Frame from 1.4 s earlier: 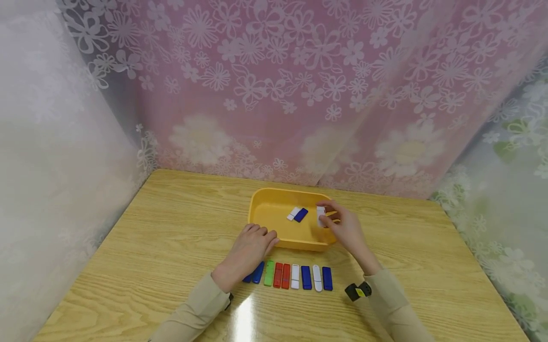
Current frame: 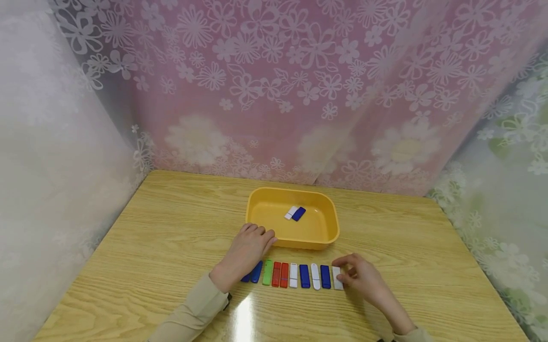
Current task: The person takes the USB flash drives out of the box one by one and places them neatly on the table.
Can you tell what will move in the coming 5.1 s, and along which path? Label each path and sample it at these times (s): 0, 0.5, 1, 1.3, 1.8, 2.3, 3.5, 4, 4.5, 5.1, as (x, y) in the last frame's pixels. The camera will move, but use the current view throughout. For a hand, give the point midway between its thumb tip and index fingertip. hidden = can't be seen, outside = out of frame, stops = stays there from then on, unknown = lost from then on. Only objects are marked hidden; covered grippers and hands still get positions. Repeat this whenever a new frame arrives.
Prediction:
blue USB flash drive: (299, 214) (299, 214) (299, 214) (299, 214) (300, 213) (300, 216) (336, 223) (352, 261) (350, 277) (350, 280)
right hand: (341, 269) (349, 239) (322, 219) (312, 212) (305, 213) (304, 214) (340, 217) (354, 254) (354, 270) (356, 253)

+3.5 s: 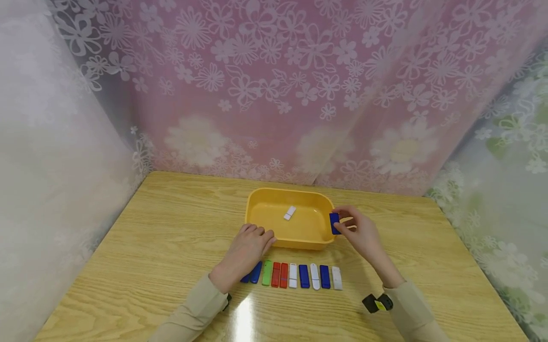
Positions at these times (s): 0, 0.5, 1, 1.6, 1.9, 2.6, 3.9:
blue USB flash drive: (335, 223) (351, 261) (349, 277) stops
white USB flash drive: (289, 213) (289, 213) (289, 213) (289, 213) (289, 213) (289, 213) (292, 233)
right hand: (339, 217) (353, 254) (353, 270) (355, 253) (346, 237) (304, 206) (297, 234)

